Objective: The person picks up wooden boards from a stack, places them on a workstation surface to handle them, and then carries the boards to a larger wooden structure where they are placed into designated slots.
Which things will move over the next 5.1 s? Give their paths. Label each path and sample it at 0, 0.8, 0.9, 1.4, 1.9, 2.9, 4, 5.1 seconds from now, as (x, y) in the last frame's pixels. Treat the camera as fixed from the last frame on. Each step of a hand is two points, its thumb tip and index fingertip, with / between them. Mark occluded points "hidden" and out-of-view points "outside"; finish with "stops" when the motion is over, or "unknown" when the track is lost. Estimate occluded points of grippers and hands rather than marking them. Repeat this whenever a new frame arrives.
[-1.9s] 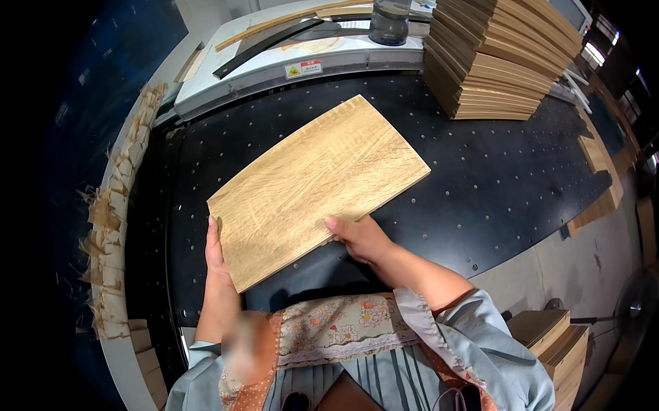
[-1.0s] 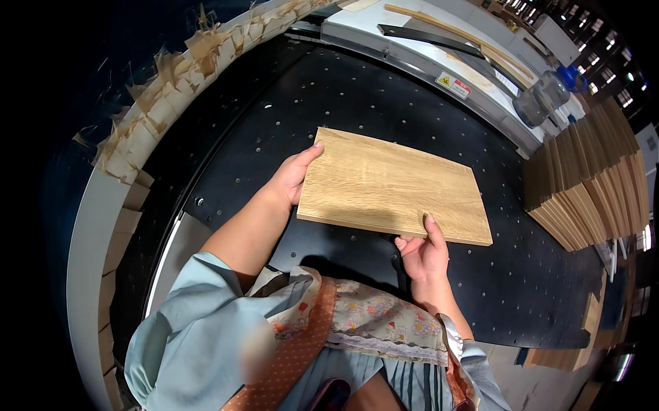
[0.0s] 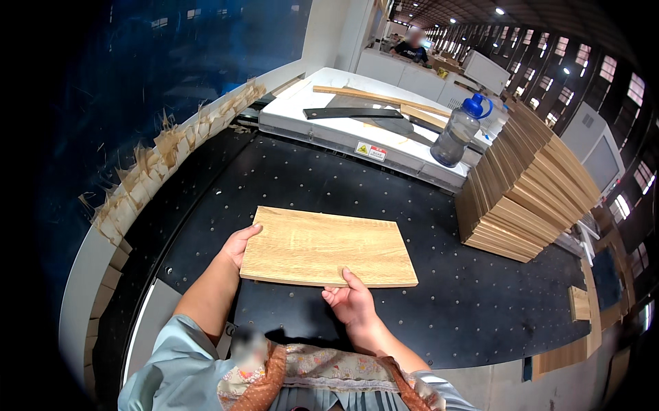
light oak wooden board: (327, 248) (329, 248) (329, 248) (327, 248) (373, 241) (359, 223) (324, 185) (277, 155)
light oak board with drilled holes: hidden hidden hidden (322, 174) (322, 174) (298, 269) (315, 287) (315, 287)
left hand: (260, 227)/(272, 227) (259, 226)/(272, 224) (259, 226)/(272, 225) (251, 222)/(266, 224) (291, 204)/(293, 198) (257, 323)/(261, 313) (329, 234)/(341, 209) (291, 178)/(300, 164)
right hand: (347, 269)/(335, 267) (345, 268)/(333, 266) (344, 267)/(334, 267) (341, 266)/(332, 261) (384, 267)/(382, 257) (368, 239)/(367, 232) (420, 350)/(437, 340) (415, 348)/(431, 340)

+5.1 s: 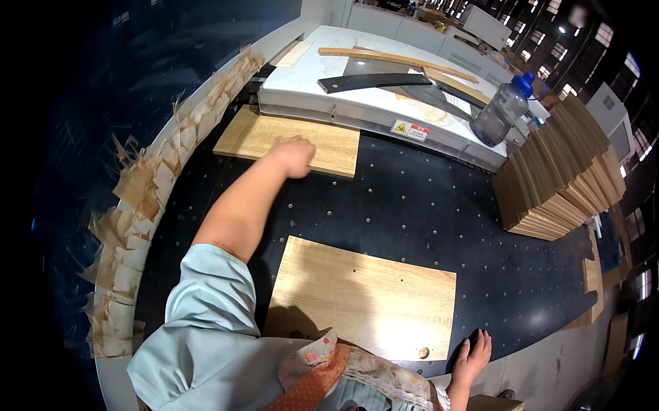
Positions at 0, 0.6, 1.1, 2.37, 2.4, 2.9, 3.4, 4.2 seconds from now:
light oak board with drilled holes: (362, 298) (362, 298) (362, 298) (360, 297) (362, 297) (369, 299) (379, 303) (391, 304)
light oak wooden board: hidden hidden hidden (606, 144) (607, 145) (604, 145) (615, 165) (533, 309)
light oak wooden board: hidden hidden hidden (604, 152) (604, 152) (601, 153) (611, 177) (535, 317)
left hand: (311, 169)/(319, 149) (360, 180)/(355, 161) (354, 180)/(352, 157) (399, 310)/(403, 279) (400, 310)/(404, 279) (401, 308)/(405, 279) (402, 306)/(407, 279) (390, 302)/(400, 276)
right hand: (468, 342)/(482, 332) (467, 344)/(481, 334) (461, 346)/(478, 334) (602, 147)/(604, 139) (605, 151)/(606, 144) (617, 162)/(609, 161) (628, 191)/(621, 184) (517, 341)/(525, 323)

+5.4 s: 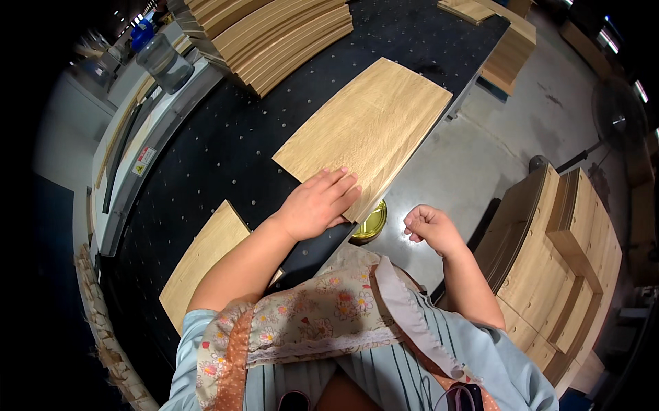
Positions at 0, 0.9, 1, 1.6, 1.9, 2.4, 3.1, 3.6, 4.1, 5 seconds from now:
light oak wooden board: (366, 134) (346, 159) (345, 167) (187, 138) (146, 198) (142, 218) (148, 222) (127, 189) (144, 253) (152, 241)
left hand: (343, 221)/(359, 189) (322, 241)/(337, 225) (318, 254)/(335, 239) (154, 225)/(149, 170) (150, 255)/(146, 221) (156, 243)/(165, 216) (157, 283)/(163, 249) (183, 297)/(165, 291) (144, 291)/(132, 275) (102, 263)/(112, 256)
right hand: (407, 221)/(408, 224) (422, 165)/(410, 167) (406, 162)/(397, 153) (269, 123)/(263, 76) (179, 147)/(171, 112) (116, 170)/(99, 160) (187, 239)/(183, 227) (161, 222)/(164, 191) (162, 240)/(161, 232) (191, 285)/(188, 264)

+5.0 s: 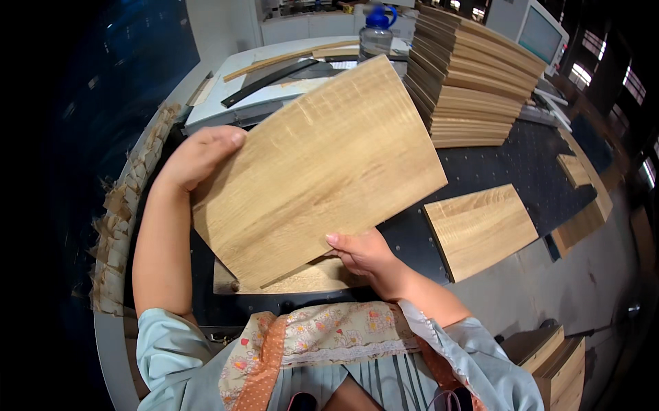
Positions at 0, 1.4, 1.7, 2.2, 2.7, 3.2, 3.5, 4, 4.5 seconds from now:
light oak board with drilled holes: (304, 277) (304, 277) (304, 277) (304, 277) (304, 277) (304, 277) (304, 277) (291, 252) (296, 256)
light oak wooden board: (321, 175) (311, 171) (322, 170) (339, 172) (319, 144) (315, 197) (306, 192) (280, 163) (281, 166)
left hand: (241, 138)/(252, 143) (208, 96)/(237, 118) (251, 119)/(244, 120) (282, 143)/(275, 133) (286, 159)/(280, 154) (309, 234)/(313, 223) (306, 256)/(311, 244) (325, 221)/(323, 206) (330, 230)/(331, 216)
right hand: (330, 236)/(323, 218) (379, 202)/(365, 180) (373, 200)/(364, 180) (348, 214)/(339, 202) (328, 207)/(323, 193) (333, 203)/(322, 201) (322, 204)/(311, 206) (299, 185)/(293, 179) (305, 191)/(290, 185)

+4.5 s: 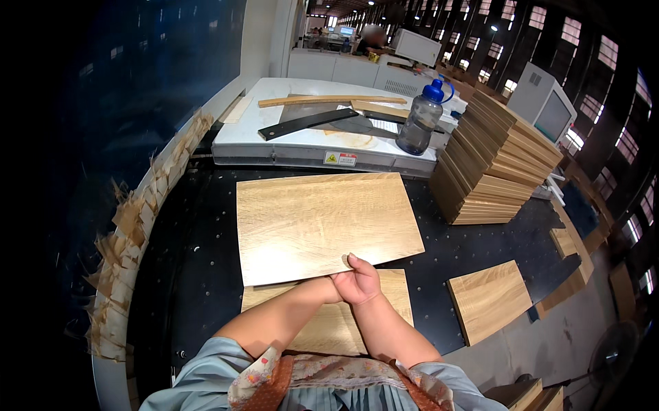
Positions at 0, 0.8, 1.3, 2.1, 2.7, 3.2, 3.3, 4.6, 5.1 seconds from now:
light oak wooden board: (327, 226) (319, 233) (311, 235) (299, 231) (304, 233) (293, 240) (292, 240) (294, 240) (309, 225)
left hand: (361, 293)/(360, 280) (307, 290)/(305, 263) (308, 300)/(297, 278) (260, 267)/(270, 252) (265, 267)/(282, 258) (273, 277)/(284, 261) (274, 276)/(285, 262) (276, 277)/(288, 264) (290, 275)/(292, 258)
right hand: (351, 256)/(333, 246) (338, 250)/(325, 239) (326, 252)/(312, 244) (315, 259)/(294, 253) (320, 254)/(302, 252) (314, 260)/(295, 258) (315, 260)/(296, 258) (318, 258)/(298, 256) (348, 242)/(335, 236)

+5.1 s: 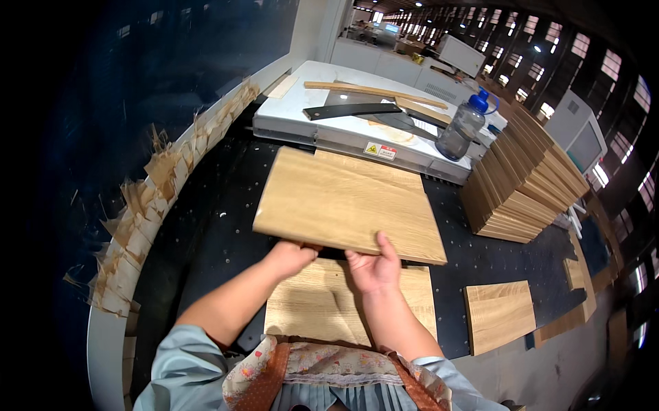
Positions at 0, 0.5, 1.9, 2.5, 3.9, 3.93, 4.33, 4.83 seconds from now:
light oak wooden board: (371, 164) (361, 177) (349, 310) stops
light oak wooden board: (350, 208) (456, 231) (336, 187) (338, 187) (274, 160) stops
left hand: (315, 255)/(320, 239) (327, 193)/(330, 189) (287, 306)/(293, 298) (373, 226)/(378, 204) (333, 191)/(328, 169) (332, 191)/(327, 169) (330, 189)/(318, 168) (322, 188)/(314, 167)
right hand: (382, 232)/(370, 224) (479, 266)/(475, 259) (372, 213)/(364, 224) (448, 339)/(450, 334) (448, 343)/(451, 338) (448, 343)/(451, 338) (446, 341)/(448, 337) (442, 340)/(446, 336)

